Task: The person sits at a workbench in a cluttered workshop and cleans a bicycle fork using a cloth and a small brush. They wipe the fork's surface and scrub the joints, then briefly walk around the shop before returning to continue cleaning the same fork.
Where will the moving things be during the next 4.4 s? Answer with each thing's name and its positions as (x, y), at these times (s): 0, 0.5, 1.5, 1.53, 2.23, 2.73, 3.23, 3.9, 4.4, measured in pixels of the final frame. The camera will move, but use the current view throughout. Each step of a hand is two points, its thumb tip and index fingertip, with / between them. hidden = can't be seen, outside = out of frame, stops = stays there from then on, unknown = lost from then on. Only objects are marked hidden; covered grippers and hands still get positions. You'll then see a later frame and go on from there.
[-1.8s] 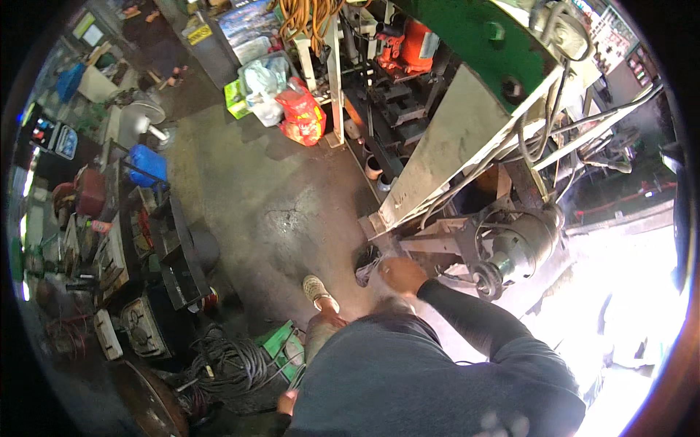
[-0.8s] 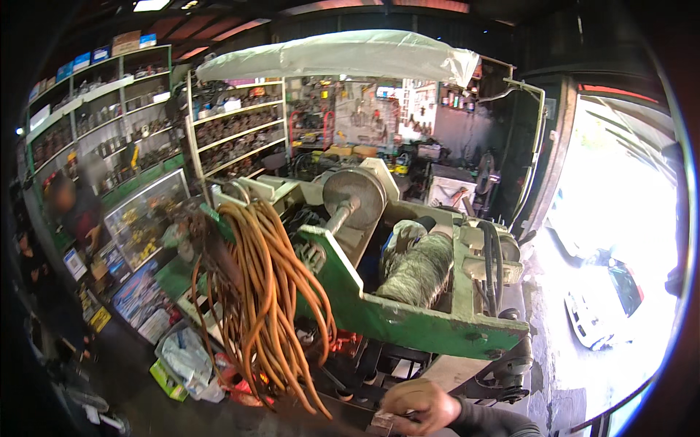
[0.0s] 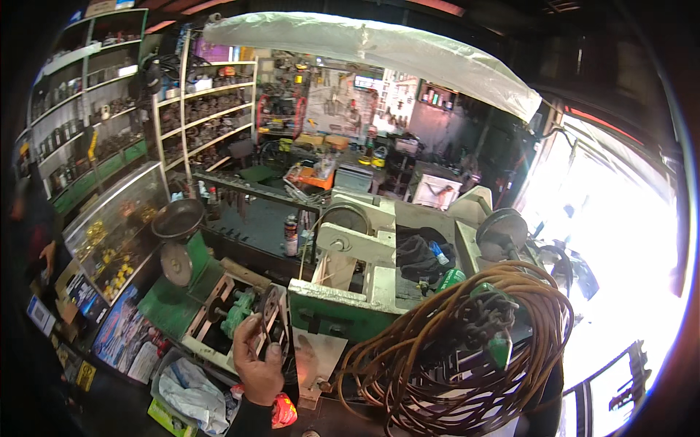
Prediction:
black cloth: (418, 253) (418, 253) (418, 253) (418, 253) (463, 174) (432, 231) (437, 243) hidden hidden
left hand: (276, 344)/(255, 320) (329, 326)/(283, 295) (268, 333)/(269, 314) (279, 333)/(266, 314) (292, 328)/(257, 313) (295, 333)/(255, 315) (340, 335)/(298, 299) (322, 320)/(279, 291) outside
right hand: (525, 304)/(531, 305) (534, 312)/(540, 314) (454, 256)/(436, 230) (447, 260)/(427, 232) (487, 175)/(480, 164) (451, 221)/(436, 203) (443, 284)/(448, 277) (494, 159)/(486, 147) unknown

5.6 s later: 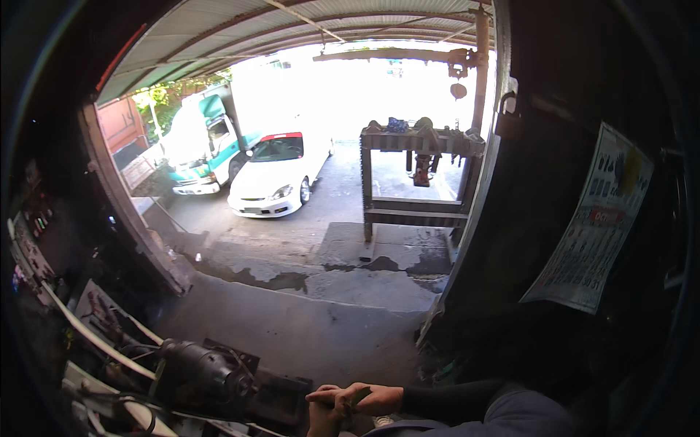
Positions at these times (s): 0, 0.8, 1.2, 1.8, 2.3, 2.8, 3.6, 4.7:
small piece of sandpaper: (357, 398) (382, 313) (363, 295) (271, 237) (203, 256) (147, 272) (103, 320) hidden
left hand: (342, 397)/(342, 393) (279, 291)/(283, 287) (251, 301)/(251, 300) (208, 292)/(207, 293) (191, 312)/(191, 318) (147, 280)/(146, 284) (94, 328)/(94, 335) unknown
right hand: (351, 415)/(349, 418) (385, 314)/(388, 316) (362, 295)/(369, 298) (270, 237)/(274, 240) (248, 259)/(251, 259) (148, 268)/(149, 272) (102, 317)/(104, 320) unknown

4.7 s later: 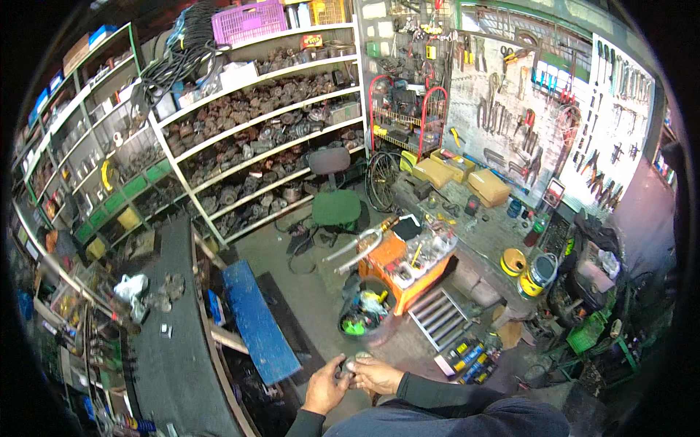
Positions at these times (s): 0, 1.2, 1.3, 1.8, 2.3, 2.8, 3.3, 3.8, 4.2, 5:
small piece of sandpaper: (349, 367) (355, 306) (354, 311) (345, 306) (312, 249) (336, 238) (334, 249) (332, 259) (333, 263) hidden
left hand: (351, 376)/(342, 357) (301, 252)/(304, 247) (295, 262)/(298, 258) (273, 249)/(272, 246) (284, 219)/(286, 220) (297, 198)/(296, 198) (366, 208)/(375, 213) (363, 232)/(378, 241) (366, 239)/(381, 244) (371, 242)/(385, 244)
right hand: (350, 362)/(341, 370) (346, 308)/(355, 311) (349, 314)/(357, 316) (341, 308)/(348, 307) (305, 252)/(308, 255) (323, 232)/(327, 235) (327, 247)/(331, 251) (330, 258)/(335, 261) (334, 260)/(338, 265) (336, 265)/(341, 268)

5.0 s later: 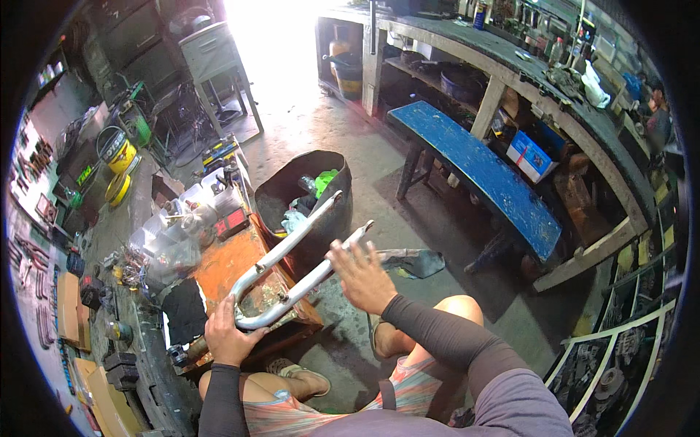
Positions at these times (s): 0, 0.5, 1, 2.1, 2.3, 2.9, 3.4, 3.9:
right hand: (348, 278)/(334, 248) (356, 267)/(347, 235) (349, 281)/(333, 252) (341, 277)/(324, 248) (333, 291)/(314, 263) (360, 254)/(352, 223) (336, 290)/(319, 263) (335, 294)/(313, 268)

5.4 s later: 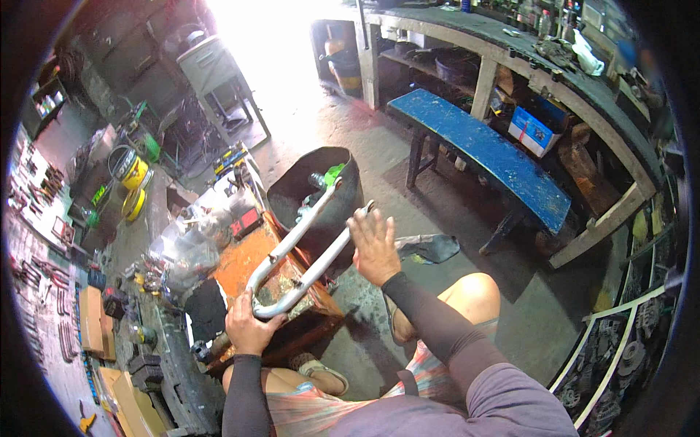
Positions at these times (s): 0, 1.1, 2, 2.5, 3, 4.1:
right hand: (352, 260)/(342, 228) (353, 277)/(333, 249) (367, 256)/(355, 226) (353, 267)/(335, 240) (358, 262)/(338, 235) (361, 255)/(345, 225)

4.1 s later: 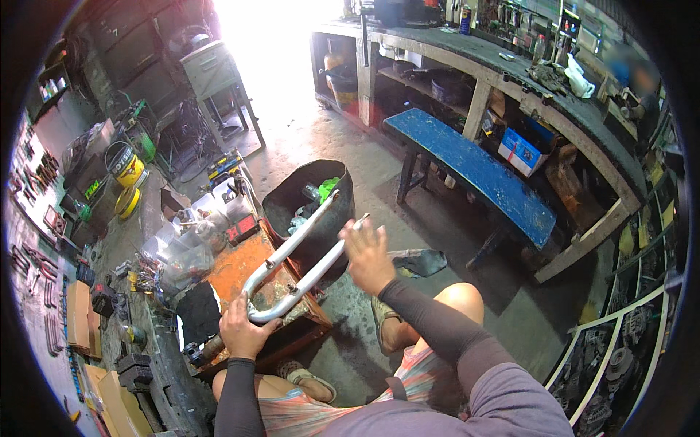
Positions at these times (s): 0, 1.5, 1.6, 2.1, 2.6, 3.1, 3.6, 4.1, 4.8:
silver bicycle fork: (281, 277) (281, 277) (280, 279) (269, 261) (260, 263) (263, 266) (266, 267) (267, 268) (272, 266)
small piece of sandpaper: hidden hidden hidden (330, 250) (367, 268) hidden hidden hidden hidden
left hand: (278, 322)/(242, 293) (278, 324)/(242, 294) (278, 324)/(239, 292) (251, 305)/(236, 292) (232, 308)/(233, 319) (231, 308)/(229, 330) (250, 316)/(241, 309) (253, 318)/(244, 315) (256, 318)/(247, 313)
right hand: (352, 265)/(338, 236) (354, 262)/(343, 233) (350, 262)/(338, 233) (340, 252)/(332, 241) (376, 268)/(376, 266) (363, 265)/(363, 264) (382, 227)/(379, 228) (343, 287)/(341, 290) (326, 249)/(318, 244)

